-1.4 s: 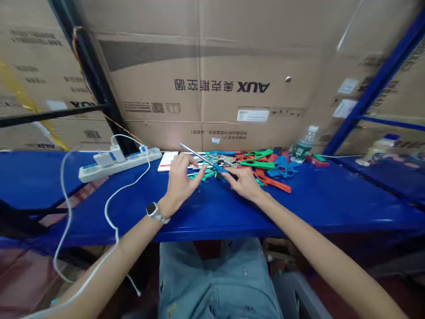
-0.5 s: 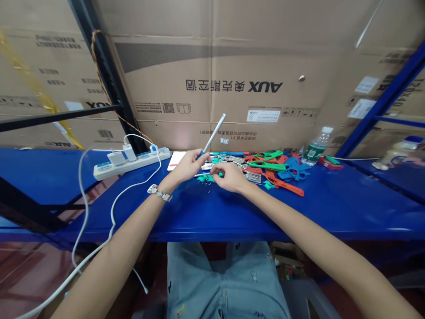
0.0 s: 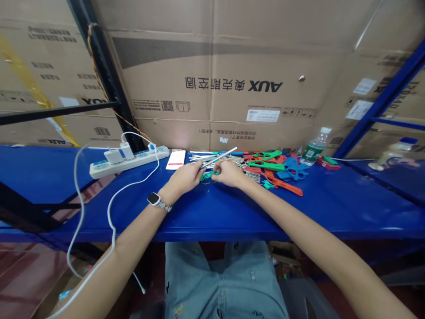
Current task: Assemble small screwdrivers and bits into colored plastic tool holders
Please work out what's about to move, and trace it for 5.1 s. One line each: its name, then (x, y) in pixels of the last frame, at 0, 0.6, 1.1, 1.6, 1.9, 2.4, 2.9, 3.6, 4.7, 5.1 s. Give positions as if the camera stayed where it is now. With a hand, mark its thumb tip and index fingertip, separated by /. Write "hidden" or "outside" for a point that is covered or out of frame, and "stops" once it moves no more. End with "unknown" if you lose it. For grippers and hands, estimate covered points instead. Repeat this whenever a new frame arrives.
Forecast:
blue utility lighter with long metal tube: (198, 170) (202, 173) (199, 177) (201, 180) (201, 183) (200, 182) (200, 180) (202, 178) (213, 171) (230, 168)
small teal plastic collar: (217, 172) (242, 163) (239, 167) (226, 178) (220, 182) (215, 180) (217, 179) (216, 176) (229, 169) (235, 166)
left hand: (205, 170)/(202, 172) (207, 173)/(203, 176) (210, 175)/(206, 178) (218, 180)/(213, 181) (212, 183)/(215, 173) (210, 183)/(212, 177) (212, 182)/(209, 183) (210, 180)/(215, 165) (200, 178)/(200, 175) (208, 180)/(210, 175)
right hand: (213, 176)/(215, 174) (240, 167)/(240, 163) (240, 167)/(237, 166) (227, 182)/(225, 179) (222, 185)/(222, 186) (217, 182)/(217, 186) (220, 182)/(221, 184) (216, 179)/(215, 177) (228, 174)/(227, 176) (226, 164)/(230, 183)

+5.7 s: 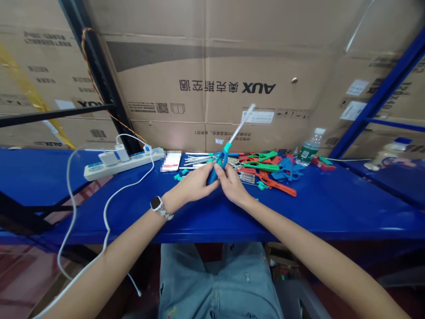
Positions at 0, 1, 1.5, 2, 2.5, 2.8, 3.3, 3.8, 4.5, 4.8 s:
blue utility lighter with long metal tube: (224, 154) (204, 192) (204, 196) (206, 193) (206, 192) (206, 193) (200, 194) stops
small teal plastic collar: (228, 147) (199, 191) (198, 196) hidden hidden hidden hidden hidden hidden hidden
black and yellow screwdriver: hidden (228, 177) (228, 177) (228, 177) (226, 178) (225, 173) (217, 144) (217, 158) (221, 154) (228, 150)
left hand: (218, 180)/(217, 174) (201, 195)/(195, 193) (211, 204)/(208, 194) (218, 190)/(212, 190) (216, 185)/(213, 188) (215, 182)/(213, 186) (216, 172)/(213, 172) (210, 174)/(212, 177) (211, 174)/(210, 174) (213, 179)/(211, 177)
right hand: (217, 164)/(213, 167) (214, 202)/(211, 188) (224, 192)/(221, 186) (227, 192)/(225, 190) (229, 181)/(229, 178) (228, 177)/(228, 177) (211, 146)/(214, 146) (206, 163)/(212, 165) (210, 158)/(214, 161) (217, 152)/(220, 156)

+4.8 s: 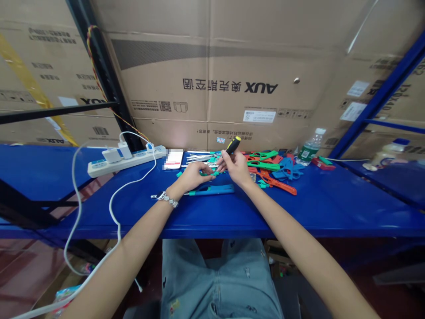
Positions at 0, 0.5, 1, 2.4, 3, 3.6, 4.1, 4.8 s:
left hand: (215, 177)/(213, 175) (213, 176)/(213, 176) (214, 174)/(213, 175) (222, 193)/(220, 188) (222, 192)/(218, 188) (221, 192)/(218, 189) (222, 193)/(218, 188) (237, 155)/(229, 151)
right hand: (220, 150)/(222, 154) (220, 151)/(223, 155) (221, 150)/(224, 154) (226, 157)/(229, 159) (222, 159)/(226, 161) (221, 162)/(225, 164) (218, 163)/(225, 165) (216, 165)/(225, 166)

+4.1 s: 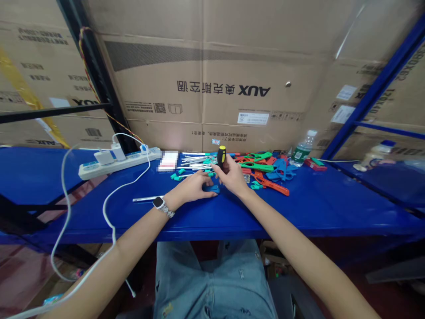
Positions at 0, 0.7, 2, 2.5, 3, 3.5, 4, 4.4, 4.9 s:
left hand: (216, 195)/(212, 190) (230, 157)/(222, 153) (234, 156)/(222, 149) (228, 152)/(227, 150) (226, 150)/(230, 155) (225, 150)/(227, 155) (228, 150)/(230, 154) (233, 152)/(223, 151) (234, 153)/(223, 151)
right hand: (211, 165)/(219, 167) (209, 167)/(218, 168) (213, 167)/(224, 171) (213, 169)/(222, 173) (215, 167)/(218, 173) (216, 167)/(219, 172) (213, 167)/(220, 170) (212, 169)/(224, 172) (214, 168)/(227, 172)

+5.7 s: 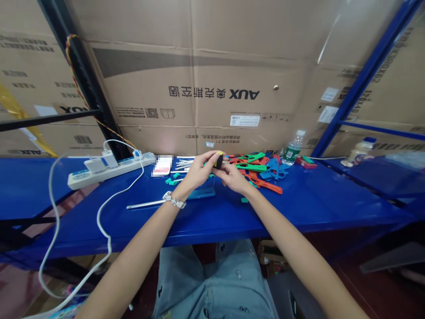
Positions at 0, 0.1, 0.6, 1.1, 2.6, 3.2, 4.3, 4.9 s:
blue utility lighter with long metal tube: (187, 196) (187, 196) (187, 196) (189, 196) (191, 187) (210, 150) (211, 154) (213, 155)
black and yellow screwdriver: (218, 162) (218, 163) (211, 161) (217, 161) hidden (218, 188) stops
left hand: (221, 154)/(225, 159) (220, 154)/(225, 159) (218, 154)/(223, 152) (209, 196)/(208, 191) (193, 193)/(196, 182) (195, 149)/(199, 150) (197, 149)/(200, 150) (207, 169)/(208, 171)
right hand: (208, 170)/(213, 175) (209, 171)/(212, 177) (206, 172)/(205, 175) (205, 171)/(211, 168) (222, 182)/(218, 175) (224, 151)/(223, 149) (225, 155)/(219, 151) (228, 185)/(228, 184)

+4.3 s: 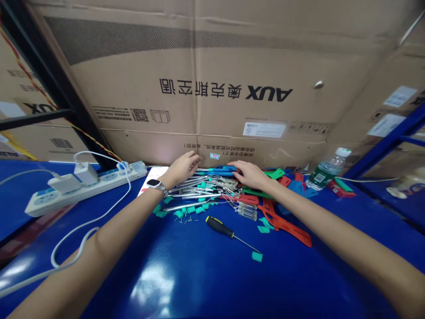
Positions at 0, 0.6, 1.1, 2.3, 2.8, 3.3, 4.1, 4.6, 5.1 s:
black and yellow screwdriver: (222, 229) (222, 229) (218, 218) (197, 201) (232, 217) (238, 225) hidden hidden hidden
green plastic lighter shell: (258, 192) (258, 192) (258, 192) (258, 192) (258, 192) (262, 189) (264, 205) (244, 221) (209, 234)
left hand: (198, 163)/(201, 163) (208, 202)/(209, 202) (217, 223)/(221, 216) (203, 206)/(205, 198) (231, 227)/(231, 219) (241, 231)/(239, 221) (239, 178)/(235, 178) (252, 186)/(251, 182) (206, 249)/(210, 230)
right hand: (233, 173)/(227, 166) (235, 229)/(236, 225) (233, 224)/(235, 225) (222, 217)/(223, 210) (245, 229)/(243, 231) (267, 197)/(266, 189) (268, 216)/(265, 204) (252, 231)/(248, 218) (210, 245)/(206, 233)

